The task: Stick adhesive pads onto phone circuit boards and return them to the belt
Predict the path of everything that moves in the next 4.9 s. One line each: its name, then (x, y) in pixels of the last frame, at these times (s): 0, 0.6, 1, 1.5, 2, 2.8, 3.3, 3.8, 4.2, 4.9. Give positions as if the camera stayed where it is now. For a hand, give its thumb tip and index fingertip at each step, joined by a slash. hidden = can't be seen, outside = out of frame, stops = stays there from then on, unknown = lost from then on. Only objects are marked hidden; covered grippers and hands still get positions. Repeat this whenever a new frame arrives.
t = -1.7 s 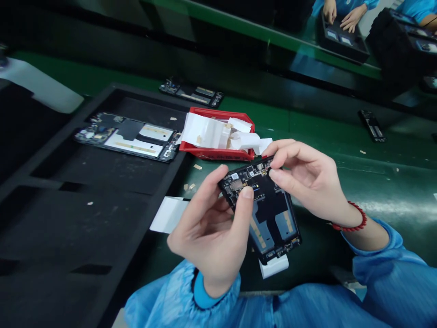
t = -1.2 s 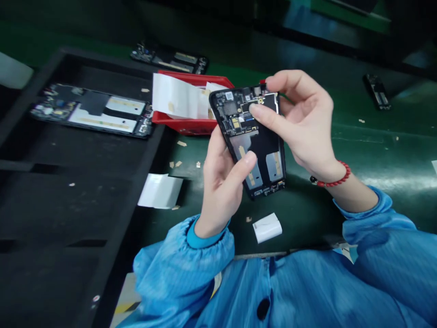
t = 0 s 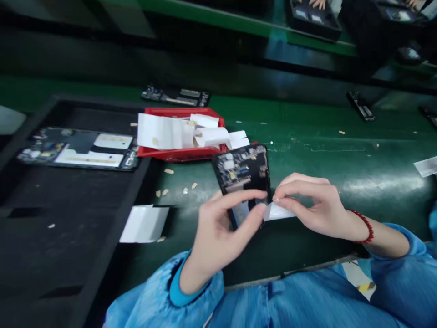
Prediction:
black phone with exposed circuit board: (244, 180) (251, 187) (250, 188) (249, 193) (240, 195) (208, 192) (220, 185) (225, 176) (225, 172) (226, 171)
small curled white backing paper: (279, 211) (276, 204) (276, 202) (275, 204) (264, 185) (268, 141) (278, 143) stops
left hand: (262, 203)/(268, 198) (262, 201)/(270, 200) (261, 200)/(269, 199) (261, 199)/(270, 201) (247, 185)/(253, 183) (185, 161)/(216, 158) (200, 198)/(230, 159) (231, 201)/(226, 150) (228, 195)/(222, 153) (232, 202)/(224, 151)
right hand: (277, 200)/(276, 209) (272, 188)/(271, 196) (271, 185)/(270, 193) (270, 186)/(268, 198) (272, 180)/(268, 166) (281, 146)/(273, 144) (230, 211)/(243, 211) (224, 211)/(247, 212) (220, 218)/(241, 213) (226, 216)/(241, 216)

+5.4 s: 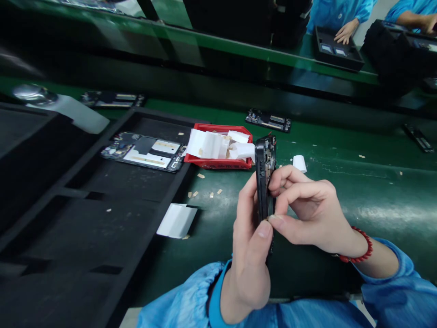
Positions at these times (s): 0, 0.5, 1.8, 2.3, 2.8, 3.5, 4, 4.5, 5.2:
black phone with exposed circuit board: (265, 189) (265, 191) (263, 195) (259, 185) (263, 184) (341, 121) (303, 125) (315, 126) (381, 133)
black phone with exposed circuit board: (268, 120) (268, 120) (268, 120) (268, 120) (268, 120) (268, 120) (287, 115) (299, 112) (276, 193)
left hand: (265, 207)/(263, 170) (270, 214)/(262, 170) (250, 214)/(249, 178) (240, 217)/(231, 179) (254, 225)/(237, 185) (258, 187)/(260, 168) (283, 194)/(288, 191) (279, 187)/(287, 183) (265, 195)/(259, 193)
right hand: (258, 237)/(275, 228) (261, 234)/(278, 234) (268, 221)/(265, 231) (259, 223)/(255, 228) (252, 223)/(258, 226) (345, 135)/(340, 130) (306, 127)/(306, 121) (311, 113)/(320, 106) (271, 187)/(272, 189)

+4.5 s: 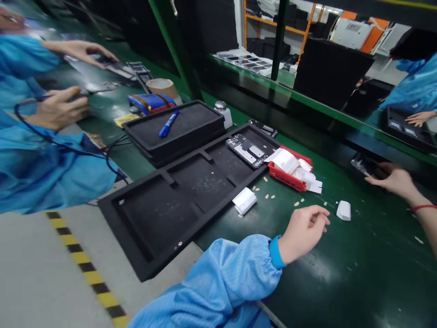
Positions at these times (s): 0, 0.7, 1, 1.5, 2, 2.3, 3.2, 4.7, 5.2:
black phone with exposed circuit board: (374, 185) outside stops
black phone with exposed circuit board: (366, 168) (338, 215) (336, 206) (333, 216) (330, 227) (330, 232) (325, 230) (312, 222) (307, 225)
left hand: (327, 216)/(333, 217) (321, 214)/(321, 209) (323, 214)/(328, 222) (321, 212)/(332, 212) (324, 212)/(329, 215) (326, 214)/(322, 214) (319, 207)/(318, 191) (311, 208)/(309, 188) (311, 203)/(306, 185)
right hand: (368, 171)/(378, 169) (329, 210)/(330, 211) (328, 212)/(327, 210) (327, 209)/(326, 208) (345, 187)/(345, 195) (298, 153)/(299, 157) (329, 211)/(335, 215) (328, 208)/(327, 209) (322, 205)/(331, 205)

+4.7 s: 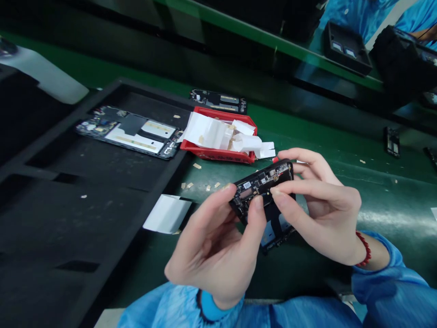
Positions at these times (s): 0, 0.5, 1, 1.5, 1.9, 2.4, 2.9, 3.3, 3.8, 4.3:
black phone with exposed circuit board: (268, 205) (265, 206) (267, 193) (318, 153) (346, 131) stops
white sheet of adhesive pads: (167, 214) (167, 214) (167, 214) (168, 214) (208, 214) (303, 287) outside outside (361, 318) (425, 315)
left hand: (256, 197)/(230, 182) (254, 191)/(231, 173) (248, 179)/(227, 161) (201, 225)/(190, 203) (198, 230)/(205, 206) (271, 257)/(279, 244) outside outside/(373, 300) (355, 285)/(336, 272) (276, 198)/(267, 193)
right hand: (274, 196)/(271, 204) (268, 191)/(278, 189) (273, 199)/(279, 166) unknown

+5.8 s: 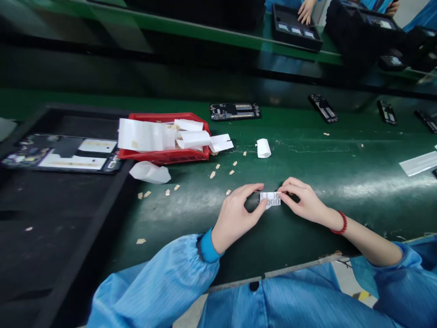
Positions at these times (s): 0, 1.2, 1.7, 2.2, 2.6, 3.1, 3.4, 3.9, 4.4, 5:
black phone with exposed circuit board: (236, 111) (214, 157) (186, 170) (179, 174) (169, 175) (220, 197) (186, 192) (154, 208) (139, 192) (133, 188)
white sheet of adhesive pads: (270, 199) (260, 205) (260, 205) (260, 205) (260, 205) (260, 205) (260, 205) (260, 205) hidden hidden
left hand: (266, 199)/(265, 189) (202, 163)/(197, 148) (193, 177)/(197, 176) (188, 186)/(195, 181) (189, 184)/(196, 178) (215, 179)/(208, 152) (177, 169)/(162, 148) (177, 181)/(155, 163) (183, 188)/(139, 166) (175, 193)/(113, 167)
right hand: (279, 195)/(276, 198) (237, 175)/(236, 139) (194, 169)/(193, 172) (190, 175)/(190, 176) (193, 177)/(201, 184) (167, 118)/(167, 120) (142, 107)/(165, 109) (186, 167)/(191, 172) (186, 180)/(185, 191) (183, 176)/(182, 187)

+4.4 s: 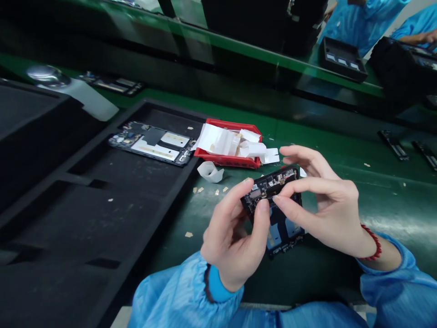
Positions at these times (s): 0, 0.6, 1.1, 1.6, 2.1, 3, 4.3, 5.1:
black phone with exposed circuit board: (277, 210) (276, 207) (274, 209) (272, 210) (268, 212) (271, 208) (268, 211) (279, 211)
left hand: (263, 200)/(252, 178) (259, 204)/(245, 179) (266, 202)/(252, 186) (261, 199)/(250, 187) (258, 197)/(244, 181) (260, 197)/(252, 182) (261, 193)/(250, 177) (266, 189)/(269, 169)
right hand: (276, 196)/(280, 208) (275, 192)/(278, 203) (274, 195)/(278, 207) (272, 198)/(273, 208) (273, 199)/(269, 204) (272, 197)/(274, 206) (270, 193)/(269, 192) (279, 177)/(281, 171)

